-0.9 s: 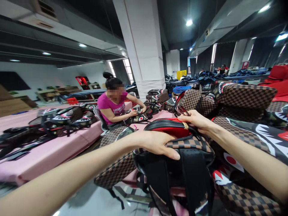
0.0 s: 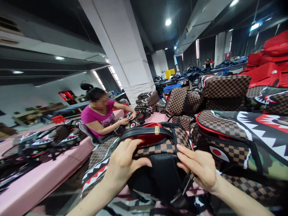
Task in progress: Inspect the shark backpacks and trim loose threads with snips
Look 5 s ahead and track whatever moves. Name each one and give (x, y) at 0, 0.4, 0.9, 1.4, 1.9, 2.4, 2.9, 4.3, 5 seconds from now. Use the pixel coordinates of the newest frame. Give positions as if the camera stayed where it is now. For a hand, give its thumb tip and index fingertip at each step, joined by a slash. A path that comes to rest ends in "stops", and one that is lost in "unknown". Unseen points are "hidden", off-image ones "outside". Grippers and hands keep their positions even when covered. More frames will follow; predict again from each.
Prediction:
brown checkered shark backpack with black straps: (155, 162) (154, 166) (145, 163) (126, 171) (130, 174) (132, 177) (127, 179) (125, 176) (133, 187)
small dark thread snips: (188, 182) (188, 161) (155, 153) (127, 146) (130, 138) (126, 135) (137, 139) hidden (180, 201)
left hand: (150, 162)/(142, 145) (147, 145)/(138, 155) (107, 141)/(115, 136) (106, 163)/(113, 156) (121, 151)/(124, 159) (133, 173)/(128, 165) (120, 188)/(119, 172) (90, 146)/(99, 152) unknown
right hand: (182, 166)/(178, 158) (184, 153)/(177, 146) (180, 136)/(177, 131) (119, 159)/(130, 146) (123, 149)/(130, 143) (119, 148)/(129, 143) (128, 148)/(143, 147) (169, 153)/(165, 143) (170, 185)/(165, 169)

